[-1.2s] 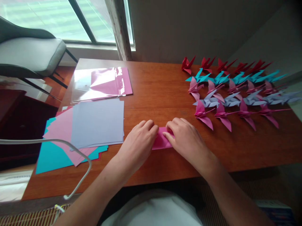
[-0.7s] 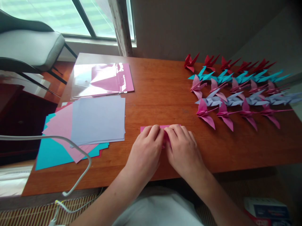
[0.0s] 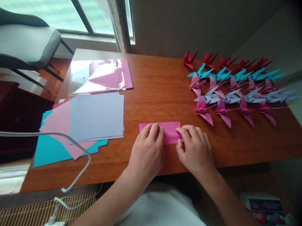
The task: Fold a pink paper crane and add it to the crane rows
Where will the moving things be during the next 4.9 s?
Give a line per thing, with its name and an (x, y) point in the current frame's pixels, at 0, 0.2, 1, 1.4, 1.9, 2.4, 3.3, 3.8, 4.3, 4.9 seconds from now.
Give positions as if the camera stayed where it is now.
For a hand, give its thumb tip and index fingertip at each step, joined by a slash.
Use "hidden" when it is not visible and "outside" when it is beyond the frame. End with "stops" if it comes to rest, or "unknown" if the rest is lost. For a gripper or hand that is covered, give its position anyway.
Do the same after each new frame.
left hand: (159, 143)/(163, 130) (159, 142)/(163, 132) (159, 142)/(163, 133) (158, 143)/(163, 130) (156, 142)/(162, 129) (140, 151)/(154, 134) (170, 179)/(165, 144) (153, 175)/(148, 146) (151, 176)/(145, 147) (159, 177)/(157, 151)
right hand: (181, 139)/(176, 130) (189, 139)/(182, 130) (167, 137)/(165, 129) (185, 137)/(180, 127) (168, 135)/(165, 128) (168, 135)/(165, 127) (169, 164)/(167, 144) (170, 163)/(168, 144) (181, 159)/(186, 139) (173, 134)/(172, 120)

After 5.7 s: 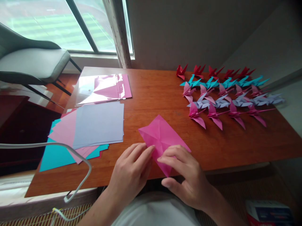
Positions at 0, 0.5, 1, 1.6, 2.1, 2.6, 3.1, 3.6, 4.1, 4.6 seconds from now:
bright pink origami sheet: (163, 140) (158, 144) (160, 145) (160, 144) (159, 136) (160, 138) (164, 143) stops
left hand: (150, 157)/(156, 147) (138, 148)/(147, 145) (136, 147)/(145, 147) (149, 153)/(142, 152) (145, 140)/(135, 136) (147, 142)/(145, 131) (148, 139)/(145, 139) (146, 139)/(142, 137) stops
right hand: (163, 176)/(159, 162) (182, 139)/(168, 136) (180, 142)/(173, 142) (182, 143)/(179, 144) (178, 139)/(179, 124) (178, 137)/(178, 123) (184, 132)/(182, 136) (183, 134)/(183, 131) (185, 132)/(184, 131) (185, 132)/(184, 130)

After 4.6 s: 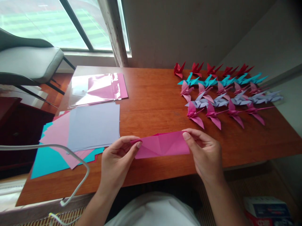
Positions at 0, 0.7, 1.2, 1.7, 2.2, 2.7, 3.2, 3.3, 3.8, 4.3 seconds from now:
right hand: (183, 134)/(182, 132) (186, 135)/(188, 131) stops

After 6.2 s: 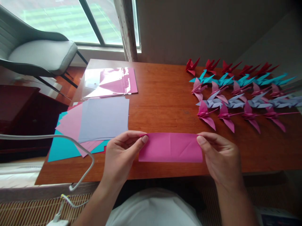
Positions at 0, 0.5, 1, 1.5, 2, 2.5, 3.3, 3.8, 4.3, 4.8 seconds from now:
bright pink origami sheet: (171, 147) (163, 137) (163, 134) (163, 134) (162, 134) (163, 136) (164, 131) (166, 134) (166, 134) (162, 134)
left hand: (148, 137)/(144, 136) (145, 130)/(143, 132) (142, 128)/(144, 130) (144, 126)/(144, 128) (148, 129)/(160, 129) (159, 130)/(160, 133) (163, 141)/(165, 131) (161, 142)/(163, 130) (161, 143)/(163, 130) (152, 141)/(159, 131)
right hand: (196, 138)/(197, 135) (184, 132)/(183, 132) (183, 127)/(181, 129) (181, 127)/(179, 129) (177, 127)/(166, 128) (166, 127)/(166, 129) (167, 136)/(163, 129) (176, 140)/(173, 131) (177, 138)/(171, 132) (168, 134)/(164, 128)

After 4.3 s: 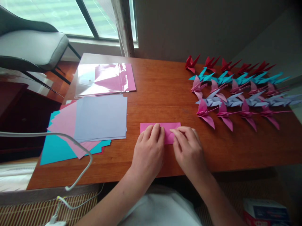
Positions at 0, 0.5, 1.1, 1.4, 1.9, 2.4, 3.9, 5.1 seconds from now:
bright pink origami sheet: (166, 133) (162, 134) (160, 131) (160, 133) (161, 133) (162, 133) (161, 144) (168, 147)
left hand: (161, 142)/(163, 129) (152, 141)/(159, 131) (162, 162)/(163, 143) (171, 172)/(166, 144) (167, 173)/(159, 144) (150, 170)/(143, 144) (148, 146)/(152, 145) (160, 149)/(163, 139)
right hand: (177, 138)/(171, 131) (168, 133)/(163, 127) (165, 136)/(163, 128) (172, 138)/(170, 128) (178, 137)/(175, 128) (180, 136)/(180, 126) (179, 140)/(180, 126) (179, 150)/(169, 143)

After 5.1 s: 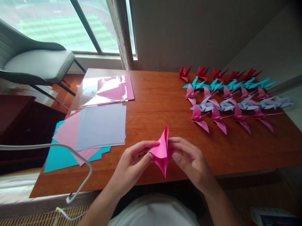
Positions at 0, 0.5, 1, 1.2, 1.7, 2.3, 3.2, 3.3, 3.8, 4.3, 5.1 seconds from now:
bright pink origami sheet: (163, 151) (163, 149) (168, 150) (166, 146) (166, 146) (163, 143) (159, 143) stops
left hand: (156, 153)/(159, 144) (150, 144)/(153, 144) (148, 143)/(149, 134) (167, 174)/(176, 161) (158, 149)/(162, 137) (156, 137)/(157, 131) (153, 130)/(154, 115) stops
right hand: (173, 153)/(164, 147) (186, 150)/(175, 134) (177, 138)/(178, 137) (177, 138)/(177, 131) (178, 140)/(178, 135) (178, 135)/(179, 138) (175, 140)/(165, 132) (175, 140)/(165, 132) (171, 145)/(161, 138) stops

